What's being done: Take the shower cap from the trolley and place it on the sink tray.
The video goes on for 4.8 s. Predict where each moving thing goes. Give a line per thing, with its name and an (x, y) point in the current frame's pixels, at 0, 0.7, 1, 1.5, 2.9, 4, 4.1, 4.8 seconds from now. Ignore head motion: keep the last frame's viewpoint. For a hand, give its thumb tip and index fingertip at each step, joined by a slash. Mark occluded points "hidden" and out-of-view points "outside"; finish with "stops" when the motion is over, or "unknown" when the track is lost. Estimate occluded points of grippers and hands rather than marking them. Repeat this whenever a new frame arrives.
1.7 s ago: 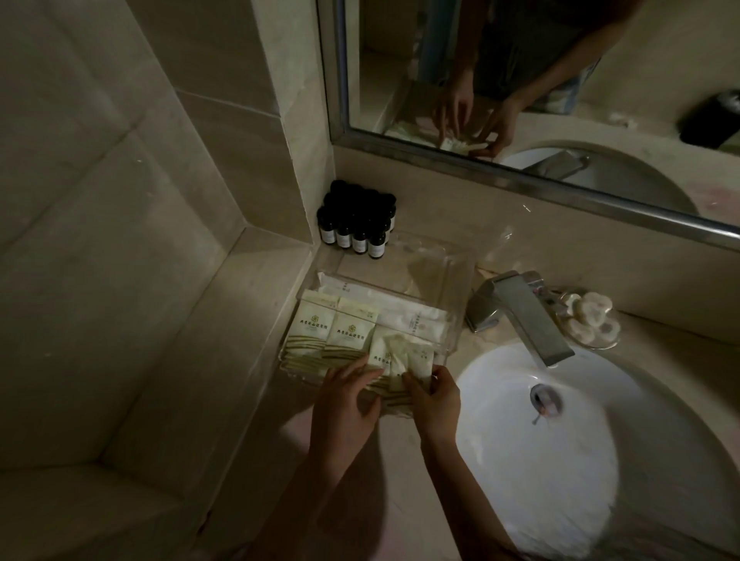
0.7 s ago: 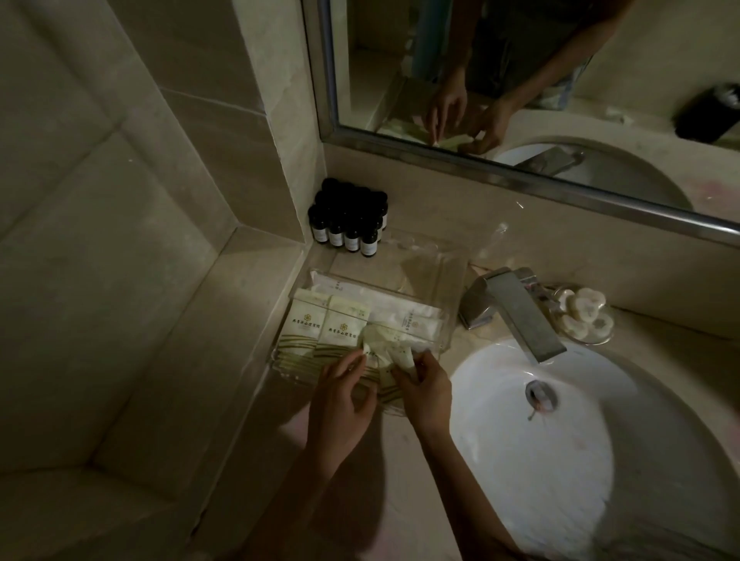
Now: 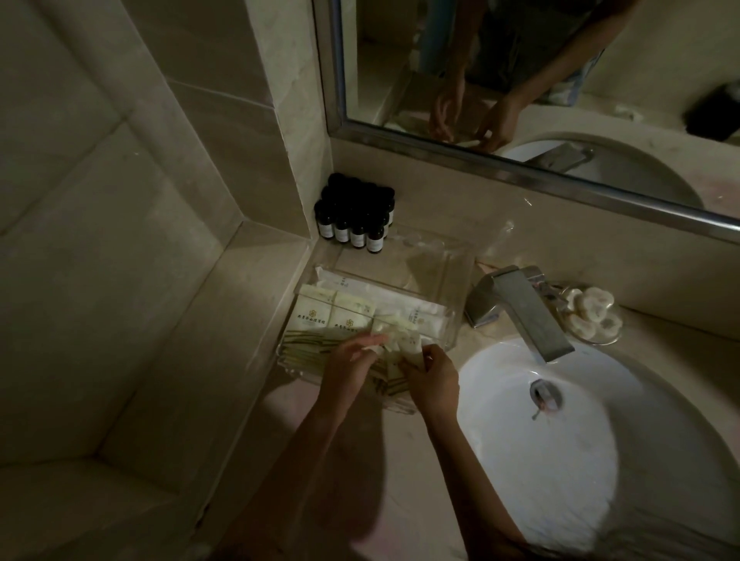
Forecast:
pale yellow shower cap packet: (404, 352) (402, 346) (400, 351) (403, 347) (418, 351) (436, 304) stops
left hand: (378, 349)/(390, 336) (373, 335)/(384, 310) (367, 346)/(380, 331) (367, 354)/(372, 336) (400, 383)/(402, 348) (334, 403)/(332, 386) (338, 400)/(335, 379) (341, 390)/(348, 376)
right hand: (405, 359)/(412, 350) (400, 357)/(407, 349) (403, 353)/(405, 348) (408, 351)/(412, 346) (434, 356)/(432, 353) (437, 412)/(441, 401) (428, 418)/(430, 406) (423, 410)/(414, 405)

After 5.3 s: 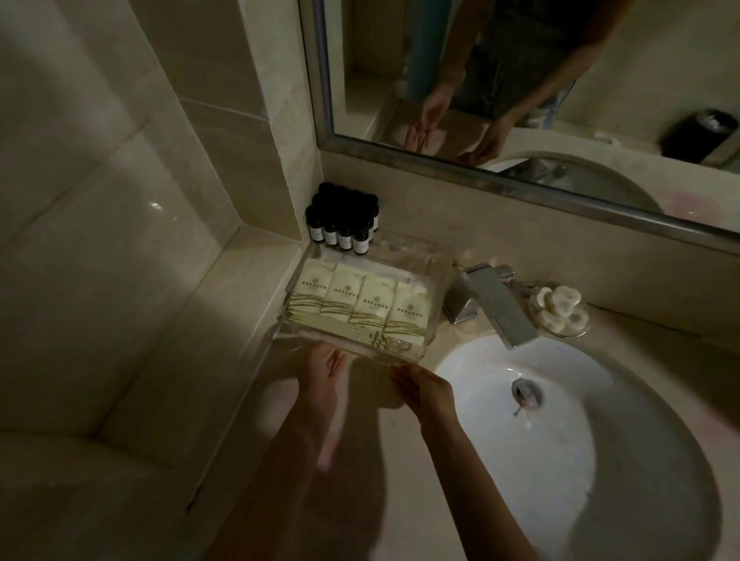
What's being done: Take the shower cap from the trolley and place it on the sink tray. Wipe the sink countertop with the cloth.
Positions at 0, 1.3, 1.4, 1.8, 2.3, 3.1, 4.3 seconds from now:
clear acrylic amenity tray: (360, 308) (367, 287) (367, 287) (367, 287) (367, 287) hidden hidden
left hand: (333, 346)/(336, 337) (342, 336)/(332, 320) (347, 335)/(338, 316) (367, 385)/(367, 361) (339, 558)/(340, 520) unknown
right hand: (410, 371)/(399, 366) (413, 352)/(408, 342) (417, 350)/(411, 339) (446, 392)/(445, 380) (431, 538)/(422, 513) outside unknown

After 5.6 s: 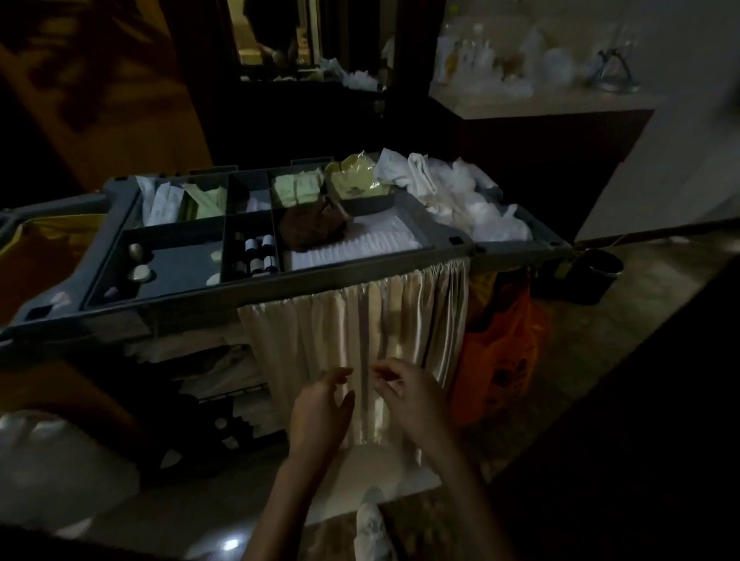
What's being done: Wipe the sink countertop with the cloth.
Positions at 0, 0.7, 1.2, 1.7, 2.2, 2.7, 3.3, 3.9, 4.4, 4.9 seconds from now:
brown cleaning cloth: (312, 224) (312, 224) (309, 228) (312, 220) (267, 217) (193, 394) outside hidden hidden hidden
left hand: (353, 392)/(351, 365) (297, 268)/(297, 249) (280, 230)/(276, 219) (300, 209)/(266, 205) (293, 218)/(225, 191) (206, 374)/(149, 410) unknown
right hand: (372, 378)/(365, 363) (316, 238)/(313, 221) (287, 239)/(278, 206) (293, 202)/(293, 194) (256, 190)/(248, 186) (148, 363)/(106, 389) unknown

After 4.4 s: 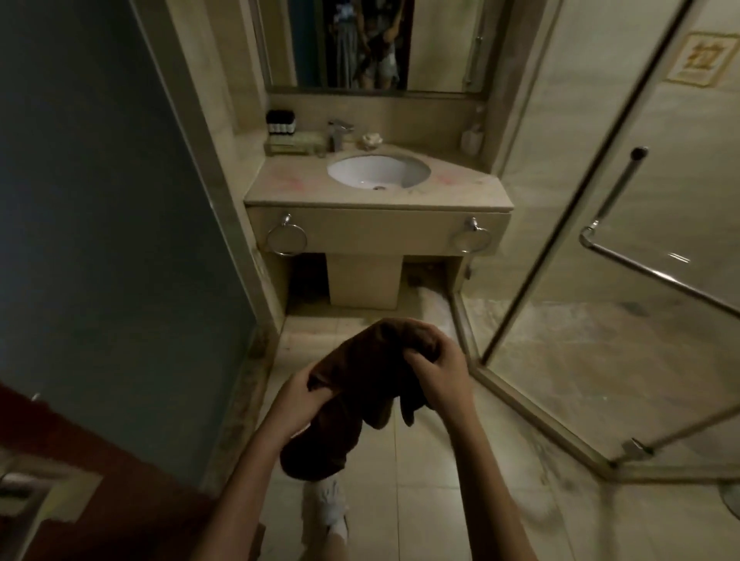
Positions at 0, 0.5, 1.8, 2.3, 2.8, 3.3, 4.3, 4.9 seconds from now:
brown cleaning cloth: (361, 382) (322, 231) (318, 186) (300, 162) (283, 163) (278, 172) (317, 161) (276, 172)
left hand: (340, 389)/(343, 366) (296, 213)/(317, 233) (280, 193)/(261, 189) (280, 200)/(261, 196) (278, 204)/(261, 195) (272, 190)/(251, 181) (308, 169)/(301, 178) (275, 192)/(262, 182)
right hand: (404, 350)/(399, 322) (301, 238)/(345, 215) (311, 190)/(321, 178) (288, 157)/(299, 153) (265, 165)/(263, 159) (262, 179)/(251, 184) (313, 183)/(309, 172) (270, 190)/(257, 186)

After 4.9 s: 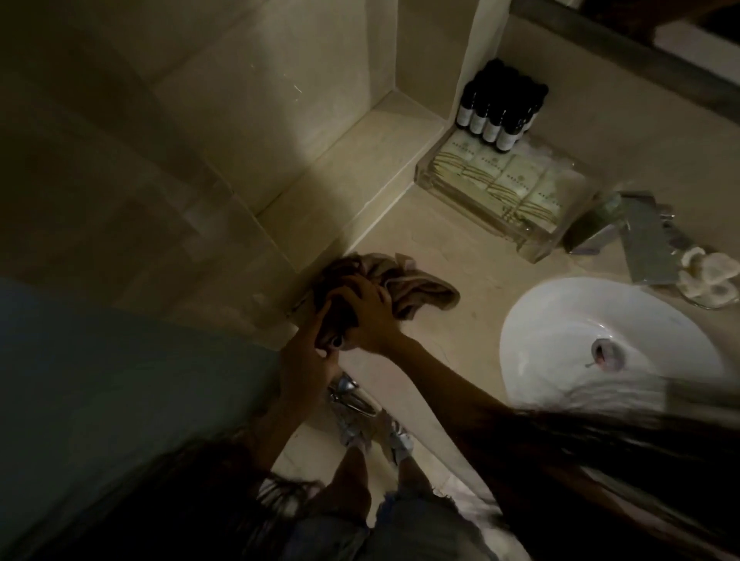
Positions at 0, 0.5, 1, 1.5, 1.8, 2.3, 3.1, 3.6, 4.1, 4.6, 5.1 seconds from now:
brown cleaning cloth: (376, 295) (503, 405) (477, 392) (403, 327) (423, 360) (412, 247) (433, 225) (499, 268) (507, 286) (475, 415) (432, 362)
left hand: (341, 351)/(329, 312) (464, 448)/(491, 403) (416, 412)/(433, 377) (367, 365)/(356, 322) (412, 414)/(397, 345) (387, 251)/(382, 228) (414, 237)/(403, 208) (484, 279)/(474, 257) (481, 315)/(492, 282) (433, 457)/(450, 413) (393, 370)/(407, 339)
right hand: (339, 332)/(329, 293) (476, 431)/(477, 395) (419, 407)/(436, 373) (364, 363)/(367, 315) (393, 407)/(407, 343) (391, 268)/(392, 225) (431, 237)/(419, 205) (492, 280)/(494, 247) (507, 302)/(512, 274) (464, 435)/(472, 400) (411, 375)/(422, 333)

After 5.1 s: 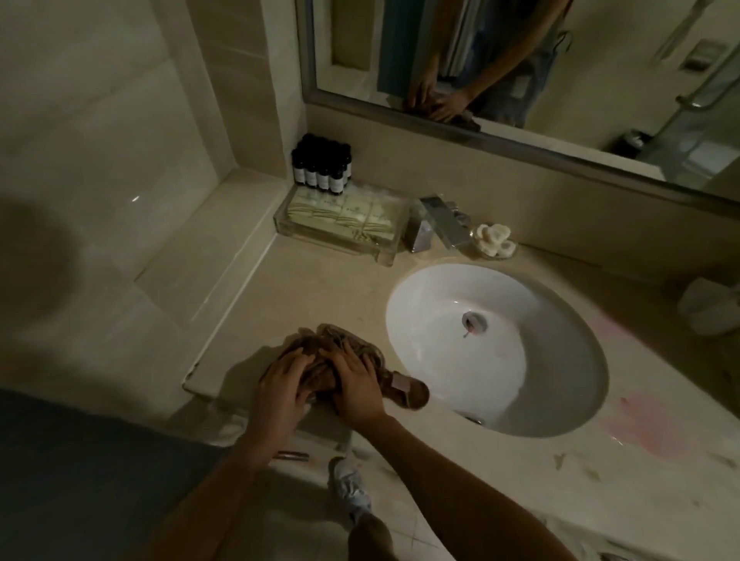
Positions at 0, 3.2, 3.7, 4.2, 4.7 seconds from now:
brown cleaning cloth: (338, 368) hidden hidden (592, 516) (624, 489)

